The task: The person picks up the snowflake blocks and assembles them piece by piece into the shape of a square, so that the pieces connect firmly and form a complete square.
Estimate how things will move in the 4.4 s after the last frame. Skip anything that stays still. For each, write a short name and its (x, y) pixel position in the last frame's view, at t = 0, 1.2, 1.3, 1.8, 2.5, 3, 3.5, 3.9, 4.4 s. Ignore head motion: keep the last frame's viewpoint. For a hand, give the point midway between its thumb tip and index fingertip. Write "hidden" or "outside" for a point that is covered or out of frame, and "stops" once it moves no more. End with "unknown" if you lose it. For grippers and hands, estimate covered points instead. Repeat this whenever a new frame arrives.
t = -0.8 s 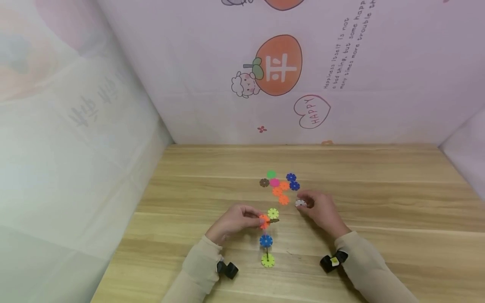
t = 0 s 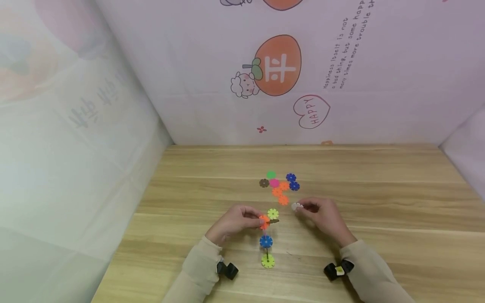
multicolored snowflake block chain: (266, 242) (267, 242) (266, 242) (265, 243) (263, 242) (265, 245) (263, 248) stops
white snowflake block: (296, 206) (286, 220) (285, 221) (283, 223) (281, 222) (280, 222) (280, 226) (276, 226) (274, 225)
left hand: (269, 222) (270, 223) (270, 223) (270, 223) (270, 222) (281, 218) (283, 223) (280, 223) (278, 223)
right hand: (302, 209) (291, 221) (290, 222) (287, 223) (284, 222) (283, 223) (281, 225) (285, 220) (284, 216)

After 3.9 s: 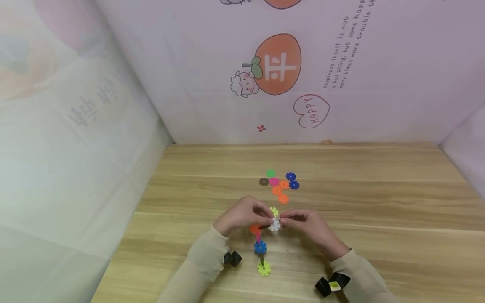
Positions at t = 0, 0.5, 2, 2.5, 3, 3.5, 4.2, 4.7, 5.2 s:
yellow snowflake block: (274, 212) (274, 212) (274, 212) (277, 215) (280, 217) (285, 219) (285, 223) stops
right hand: (284, 219) (283, 215) (276, 213) (280, 216) (283, 219) (289, 219) (289, 223) (287, 225) (286, 228)

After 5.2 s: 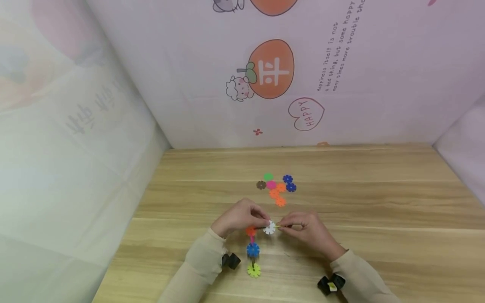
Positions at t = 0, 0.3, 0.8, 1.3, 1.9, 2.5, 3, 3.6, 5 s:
multicolored snowflake block chain: (253, 250) (253, 251) (251, 256) (251, 256) (251, 256) (251, 254) (251, 255) (251, 255) (260, 241)
white snowflake block: (270, 227) (269, 228) (268, 227) (269, 228) (267, 229) (265, 228) (265, 228) (268, 228) (278, 219)
yellow snowflake block: (280, 226) (279, 226) (278, 227) (278, 227) (276, 228) (273, 227) (275, 227) (278, 226) (288, 219)
left hand: (275, 224) (275, 224) (274, 224) (275, 225) (272, 224) (268, 222) (258, 221) (252, 244) (261, 239)
right hand: (283, 229) (283, 229) (282, 230) (282, 230) (280, 230) (279, 230) (279, 229) (281, 229) (290, 223)

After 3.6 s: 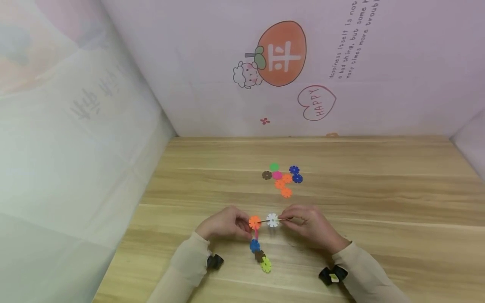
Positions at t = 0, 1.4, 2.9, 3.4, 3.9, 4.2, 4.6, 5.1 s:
multicolored snowflake block chain: (255, 246) (264, 232) (268, 233) (267, 233) (267, 232) (266, 233) (264, 235) (263, 237)
white snowflake block: (273, 221) (283, 212) (286, 214) (285, 215) (286, 216) (285, 217) (282, 218) (281, 219)
yellow snowflake block: (283, 219) (293, 212) (296, 216) (296, 216) (296, 218) (295, 218) (293, 219) (292, 220)
left hand: (256, 236) (266, 230) (275, 219) (274, 218) (272, 217) (273, 214) (285, 213) (288, 218)
right hand: (286, 222) (296, 216) (296, 218) (296, 220) (296, 221) (295, 222) stops

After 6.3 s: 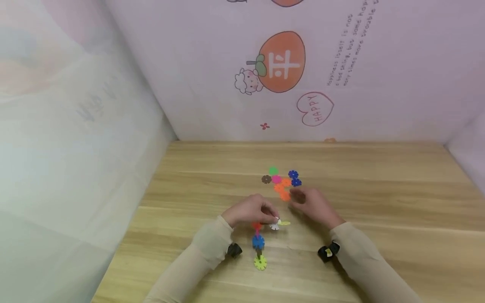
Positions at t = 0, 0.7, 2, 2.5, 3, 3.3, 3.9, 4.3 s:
orange snowflake block: (285, 196) (284, 195) (295, 216) (297, 221) (294, 222) stops
right hand: (294, 198) (288, 195) (301, 214) (302, 219) (299, 221) stops

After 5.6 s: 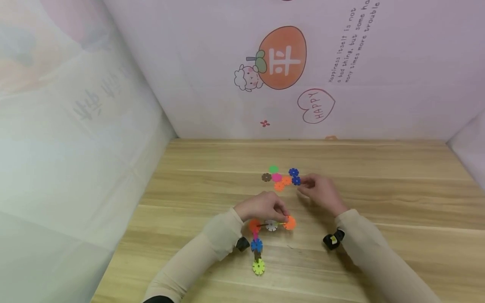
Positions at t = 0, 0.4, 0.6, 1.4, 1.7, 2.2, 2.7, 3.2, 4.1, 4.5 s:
multicolored snowflake block chain: (257, 245) (255, 245) (254, 245) (256, 245) (255, 245) (258, 242) (257, 242) (262, 246) (289, 249) (290, 250)
yellow snowflake block: (281, 224) (279, 223) (279, 223) (279, 222) (279, 222) (280, 220) (279, 219) stops
orange snowflake block: (289, 222) (287, 222) (287, 222) (288, 222) (287, 221) (288, 218) (287, 218) (283, 212) (276, 208) (276, 210)
dark blue snowflake block: (296, 181) (295, 179) (294, 179) (302, 184) (302, 190) (301, 205) (300, 214) (298, 215) (288, 210) (287, 210)
left hand: (292, 221) (290, 220) (289, 220) (290, 220) (289, 220) (290, 217) (290, 216) (285, 212) (278, 212) (280, 213)
right hand: (304, 186) (301, 180) (301, 180) (304, 187) (306, 190) (305, 207) (306, 216) (303, 218) (292, 214) (291, 213)

